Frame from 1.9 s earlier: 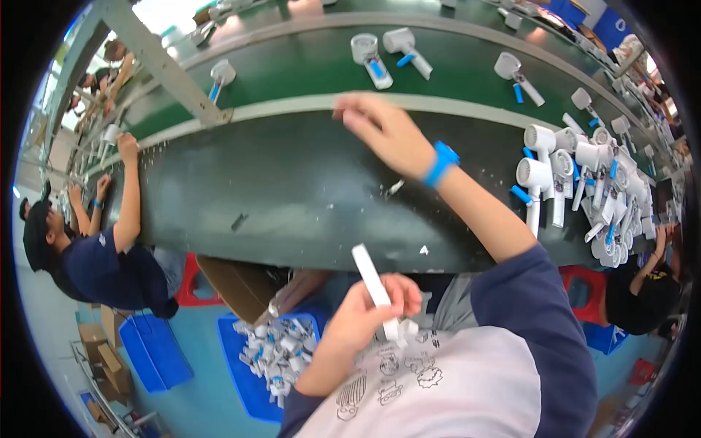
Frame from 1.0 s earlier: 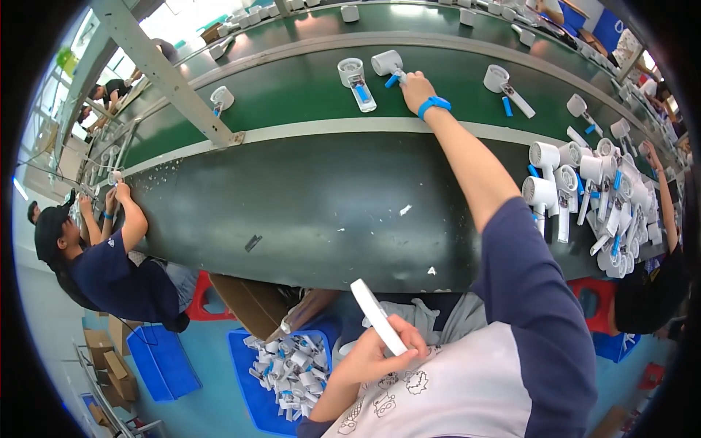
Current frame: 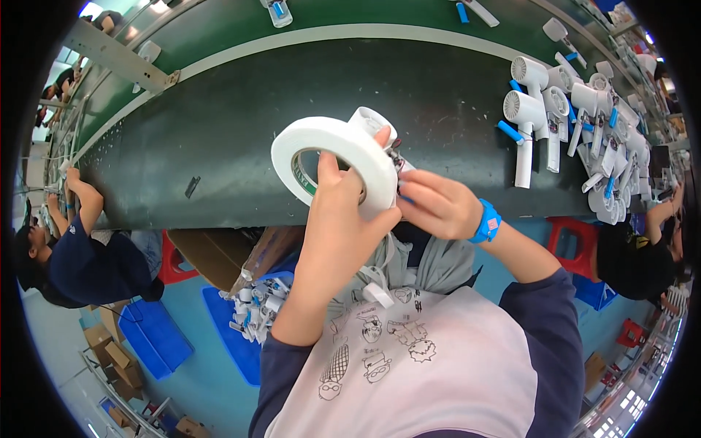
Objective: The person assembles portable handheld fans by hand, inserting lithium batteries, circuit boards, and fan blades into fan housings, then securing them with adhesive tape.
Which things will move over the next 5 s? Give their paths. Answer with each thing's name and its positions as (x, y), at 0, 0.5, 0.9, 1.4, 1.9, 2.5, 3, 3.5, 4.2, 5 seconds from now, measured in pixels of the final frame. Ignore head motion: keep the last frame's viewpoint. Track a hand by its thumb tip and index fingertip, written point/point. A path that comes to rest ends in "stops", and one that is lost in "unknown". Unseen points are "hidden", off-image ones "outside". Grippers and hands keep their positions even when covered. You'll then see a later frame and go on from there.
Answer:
white adhesive tape roll: (332, 166) (282, 237) (342, 248) (332, 255) (350, 258) (348, 264) (363, 266) (359, 266) (339, 266) (402, 249)
white handheld fan with blue battery: (386, 140) (367, 185) (364, 188) (357, 191) (356, 183) (363, 194) (377, 194) (383, 192) (363, 58) (222, 19)
left hand: (383, 209)/(386, 143) (339, 257)/(334, 221) (389, 289)/(402, 240) (372, 297)/(383, 264) (386, 305)/(381, 285) (388, 305)/(390, 274) (397, 308)/(405, 260) (395, 306)/(407, 269) (380, 303)/(385, 274) (360, 339)/(381, 284)
right hand: (414, 204)/(403, 198) (421, 205)/(417, 203) (411, 224)/(405, 224) (404, 266)/(389, 214) (398, 269)/(377, 221) (392, 274)/(392, 229) (414, 262)/(432, 217) (416, 250)/(402, 222) (363, 78)/(371, 57) (412, 114)/(373, 93)

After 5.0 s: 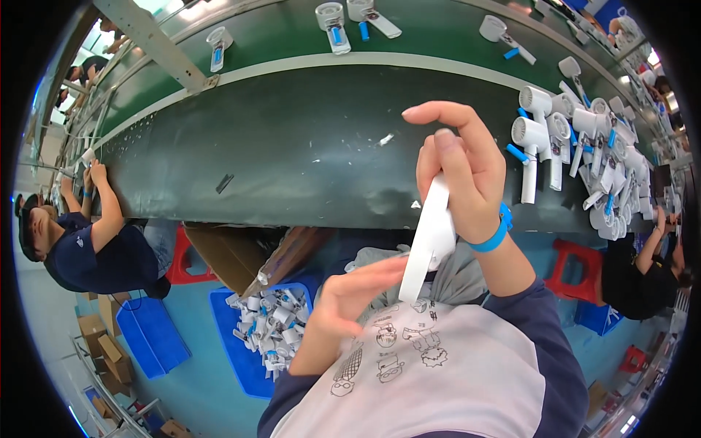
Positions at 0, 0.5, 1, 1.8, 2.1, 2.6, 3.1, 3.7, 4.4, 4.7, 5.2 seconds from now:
white adhesive tape roll: (429, 238) (403, 267) (396, 237) (415, 245) (396, 232) (357, 224) (340, 242) (363, 232) (383, 216) (382, 243) (386, 250)
white handheld fan with blue battery: (370, 15) (370, 15) (370, 15) (370, 15) (370, 15) (316, 20) (416, 143) (416, 143) (423, 175) (431, 201) (429, 202)
left hand: (381, 333)/(403, 281) (414, 293)/(422, 247) (418, 264)/(411, 227) (355, 315)/(358, 266) (394, 274)/(422, 261) (396, 292)/(380, 266) (376, 283)/(362, 268) (410, 260)/(408, 227) (422, 257)/(429, 229) (416, 268)/(427, 243) (417, 270)/(427, 249)
right hand: (441, 129)/(410, 112) (425, 199)/(391, 175) (417, 173)/(389, 152) (459, 153)/(428, 129) (418, 149)/(389, 132) (316, 30)/(333, 9) (444, 185)/(442, 138) (444, 204)/(443, 190) (447, 220)/(446, 205) (437, 233)/(418, 237) (426, 229)/(415, 224)

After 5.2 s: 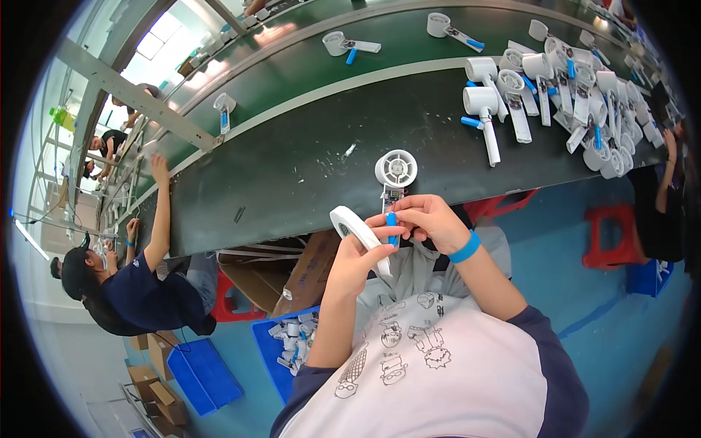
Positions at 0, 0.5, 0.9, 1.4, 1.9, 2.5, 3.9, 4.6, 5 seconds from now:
white adhesive tape roll: (360, 238) (351, 223) (344, 225) (362, 248) (358, 258) (385, 252) (293, 263) (343, 204) (348, 231)
white handheld fan with blue battery: (394, 191) (390, 180) (389, 178) (380, 181) (423, 182) (431, 189) (345, 52) hidden hidden
white handheld fan with blue battery: (348, 45) hidden hidden hidden hidden hidden (268, 77) (390, 167) (399, 190)
left hand: (393, 250)/(399, 231) (392, 233)/(397, 216) (385, 242)/(387, 233) (392, 276)/(393, 266) (393, 280)/(399, 258) (423, 272)/(432, 253) (326, 279)/(325, 272) (384, 221)/(373, 168) (391, 251)/(398, 216)
right hand: (398, 215)/(390, 214) (416, 200)/(414, 191) (408, 238)/(385, 196) (405, 251)/(380, 200) (425, 221)/(453, 193) (443, 241)/(428, 197) (304, 87)/(321, 84) (419, 199)/(424, 182) (419, 208)/(418, 235)

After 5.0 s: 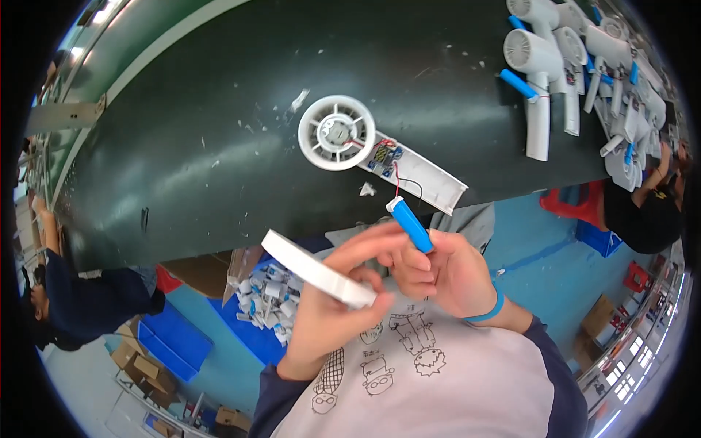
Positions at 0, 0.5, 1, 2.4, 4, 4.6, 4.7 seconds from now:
white adhesive tape roll: (318, 269) (298, 274) (307, 274) (364, 298) (359, 285) (373, 276) (376, 274)
white handheld fan with blue battery: (378, 153) (353, 178) (358, 199) (356, 208) (378, 219) (388, 206) (382, 193)
left hand: (392, 300)/(401, 243) (374, 297)/(380, 244) (373, 312)/(386, 266) (390, 352)/(395, 327) (383, 328)/(392, 298) (395, 320)/(402, 282) (398, 319)/(405, 289)
right hand: (434, 227)/(427, 268) (405, 230)/(398, 174) (406, 293)/(372, 242) (401, 293)/(392, 221) (408, 290)/(391, 241) (401, 255)/(402, 202) (384, 229)/(382, 182)

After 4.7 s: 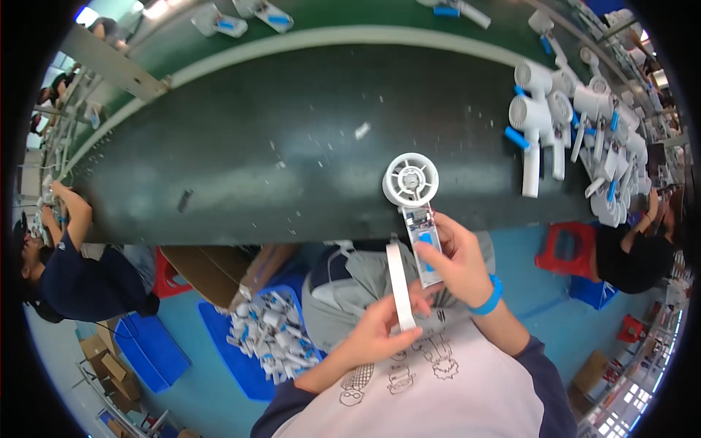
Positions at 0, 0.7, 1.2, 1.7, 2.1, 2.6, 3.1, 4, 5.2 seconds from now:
white adhesive tape roll: (400, 287) (365, 276) (303, 287) (323, 227) (358, 272) (343, 269) (353, 286) (348, 297) (365, 286)
white handheld fan with blue battery: (417, 214) (176, 41) stops
white handheld fan with blue battery: (263, 11) (263, 11) (232, 16) (373, 162) (392, 196) (386, 209) (379, 207) (387, 211) (380, 211)
left hand: (415, 328)/(424, 301) (377, 313)/(396, 294) (356, 335)/(341, 321) (373, 268)/(368, 210) (398, 311)/(404, 259) (386, 318)/(393, 266) (378, 336)/(389, 306) (375, 338)/(384, 296) (387, 324)/(403, 280)
right hand: (414, 245)/(414, 210) (315, 179)/(287, 172) (247, 32)/(260, 5) (409, 211)/(409, 163) (423, 234)/(418, 227) (412, 278)/(390, 249) (402, 297)/(381, 237) (403, 281)/(418, 217) (417, 255)/(414, 214)

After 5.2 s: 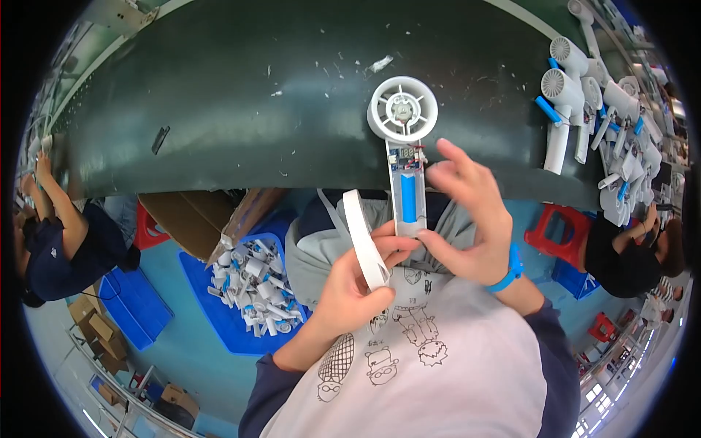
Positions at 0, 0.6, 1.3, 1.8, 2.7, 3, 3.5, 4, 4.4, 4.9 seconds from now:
white adhesive tape roll: (365, 241) (366, 235) (428, 273) (370, 257) (309, 213) (331, 232) (347, 190) (347, 201) (339, 212) (344, 214)
white handheld fan with blue battery: (405, 151) outside hidden hidden hidden hidden hidden hidden hidden hidden
white handheld fan with blue battery: outside outside outside outside (417, 104) (416, 102) (417, 139) (417, 134) (417, 138) (405, 140)
left hand: (387, 289)/(409, 239) (387, 302)/(400, 266) (423, 346)/(456, 308) (395, 345)/(411, 318) (367, 271)/(350, 251) (388, 288)/(391, 253) (411, 242)/(425, 195) (408, 254)/(421, 200) (394, 267)/(404, 225) (394, 271)/(386, 248)
right hand: (432, 212)/(439, 162) outside (446, 64)/(376, 46) (348, 58)/(302, 71) (478, 141)/(457, 80) (449, 171)/(447, 154) (437, 235)/(440, 221) (422, 238)/(443, 185) (436, 250)/(436, 159) (412, 255)/(401, 168)

